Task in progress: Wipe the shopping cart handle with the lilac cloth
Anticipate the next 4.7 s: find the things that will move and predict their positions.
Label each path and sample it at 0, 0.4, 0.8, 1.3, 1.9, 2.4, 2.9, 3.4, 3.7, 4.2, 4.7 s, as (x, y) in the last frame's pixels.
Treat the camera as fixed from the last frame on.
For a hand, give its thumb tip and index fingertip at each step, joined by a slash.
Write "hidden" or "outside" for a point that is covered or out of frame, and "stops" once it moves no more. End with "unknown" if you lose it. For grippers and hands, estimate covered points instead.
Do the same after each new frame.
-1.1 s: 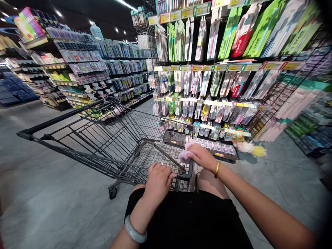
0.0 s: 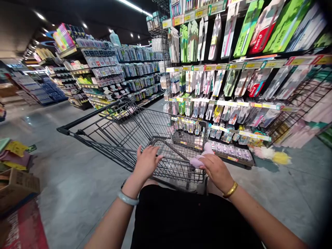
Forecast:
black wire shopping cart: (153, 144) (151, 141) (157, 144) (164, 145) (164, 138) (177, 137) (201, 143) (209, 151) (213, 151) (208, 148) (203, 150)
lilac cloth: (201, 158) (178, 156) (195, 153) (206, 153) (209, 152) (189, 151) (208, 156) (217, 159) (195, 163) (194, 161) (201, 164)
left hand: (163, 155)/(161, 149) (160, 152)/(157, 155) (174, 154)/(170, 157) (154, 151)/(150, 154) (156, 152)/(152, 156) (171, 153)/(165, 156) (193, 157)/(187, 161) (172, 157)/(165, 161) (176, 161)/(169, 166) (175, 162)/(169, 166) (174, 164)/(168, 169)
right hand: (201, 167)/(199, 160) (176, 156)/(179, 156) (193, 155)/(193, 152) (209, 156)/(209, 153) (211, 154)/(210, 152) (188, 151)/(191, 154) (208, 153)/(211, 158) (218, 157)/(220, 165) (198, 165)/(198, 162) (191, 160)/(193, 165) (205, 169)/(201, 163)

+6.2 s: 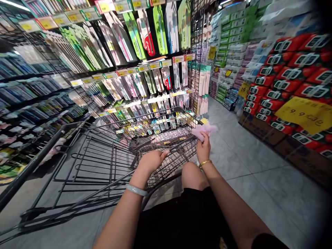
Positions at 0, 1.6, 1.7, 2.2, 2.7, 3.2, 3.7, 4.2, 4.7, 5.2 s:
black wire shopping cart: (130, 152) (137, 150) (137, 150) (132, 154) (123, 158) (122, 162) (108, 169) (103, 175) (116, 170) (117, 171)
lilac cloth: (203, 131) hidden (179, 155) (173, 158) (171, 170) (148, 186) (83, 189) (95, 194) (79, 204) (90, 197)
left hand: (168, 151)/(162, 161) (164, 151)/(156, 164) (164, 152)/(156, 164) (163, 152)/(155, 163) (161, 154)/(155, 159) (116, 176)/(114, 185) (76, 201)/(74, 188) (101, 194)/(94, 181) (78, 211)/(82, 197) (101, 211)/(103, 200)

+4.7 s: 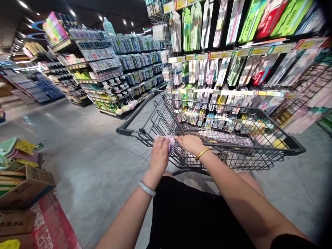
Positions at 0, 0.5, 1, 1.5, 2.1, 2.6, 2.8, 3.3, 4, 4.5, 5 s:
black wire shopping cart: (202, 135) (204, 136) (201, 132) (203, 132) (204, 131) (208, 137) (211, 138) (214, 137) (203, 142) (207, 144) (208, 146)
lilac cloth: (168, 142) (167, 143) (173, 151) (175, 150) (174, 141) (173, 139) (145, 130) (164, 119) (146, 125) (133, 122) (147, 124)
left hand: (167, 147)/(171, 140) (171, 156)/(174, 150) (176, 157)/(178, 151) (170, 155)/(171, 148) (172, 144)/(174, 137) (167, 138)/(169, 134) (138, 129)/(140, 121) (160, 119)/(158, 109) (136, 126)/(136, 131) (135, 133)/(135, 136) (137, 140)/(137, 144)
right hand: (175, 137)/(180, 143) (175, 137)/(181, 143) (176, 137)/(181, 143) (176, 136)/(181, 143) (180, 139)/(182, 144) (182, 140)/(186, 146) (184, 140)/(188, 149) (157, 137)/(163, 113) (153, 132)/(144, 128) (137, 124)/(130, 124) (153, 133)/(143, 130)

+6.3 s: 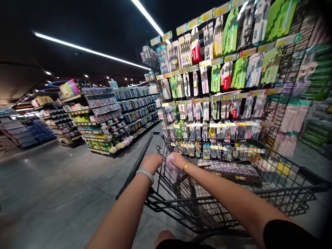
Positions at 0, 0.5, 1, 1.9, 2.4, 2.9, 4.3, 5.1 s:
black wire shopping cart: (213, 181) (209, 179) (208, 179) (205, 174) (207, 176) hidden (197, 179) (198, 176)
lilac cloth: (171, 163) (168, 150) (168, 153) (169, 159) (170, 173) (170, 185) (213, 196) (221, 195)
right hand: (173, 164)/(171, 159) (171, 152)/(171, 147) unknown

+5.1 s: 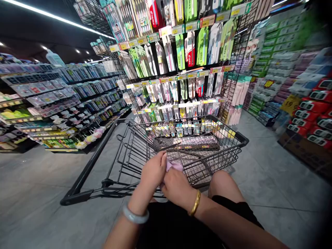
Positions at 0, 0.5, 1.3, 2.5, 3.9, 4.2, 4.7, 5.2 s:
black wire shopping cart: (161, 156) (160, 153) (161, 151) (157, 151) (150, 154) (143, 155) (137, 155) (137, 156)
lilac cloth: (175, 167) (175, 161) (196, 151) (204, 153) (200, 159) (202, 163) (190, 169) (187, 168)
left hand: (163, 154)/(164, 152) (160, 163)/(158, 172) (155, 159)/(154, 167) (151, 162)/(149, 168) (154, 157)/(149, 168) (174, 156)/(171, 163) (168, 160)/(164, 169) (165, 165)/(162, 173)
right hand: (167, 178)/(165, 173) (179, 170)/(175, 160) (194, 151)/(198, 149) (186, 152)/(187, 151) (187, 157)/(187, 155) (180, 162)/(181, 161) (186, 164)/(187, 164) (189, 175)/(186, 170)

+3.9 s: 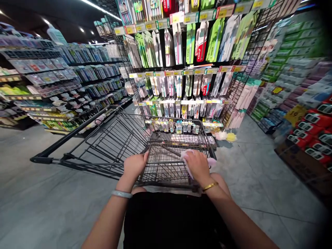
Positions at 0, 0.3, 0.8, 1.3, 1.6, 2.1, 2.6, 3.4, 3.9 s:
black wire shopping cart: (145, 149) (138, 149) (132, 148) stops
lilac cloth: (195, 159) (196, 164) (184, 168) (180, 167) (186, 165) (188, 169) (186, 160) (191, 159) (200, 156)
left hand: (149, 152)/(143, 162) (169, 154)/(165, 160) (163, 157)/(157, 164) (159, 161)/(155, 169) (180, 167)/(178, 171) (179, 171)/(177, 176) (179, 172)/(177, 177) (182, 169)/(179, 174) (190, 163)/(185, 166)
right hand: (182, 156)/(183, 154) (174, 160)/(176, 159) (180, 163)/(181, 163) (182, 174)/(179, 169) (190, 168)/(184, 164) (192, 168)/(187, 163) (190, 161)/(185, 158) (194, 163)/(190, 160) (204, 156)/(202, 152)

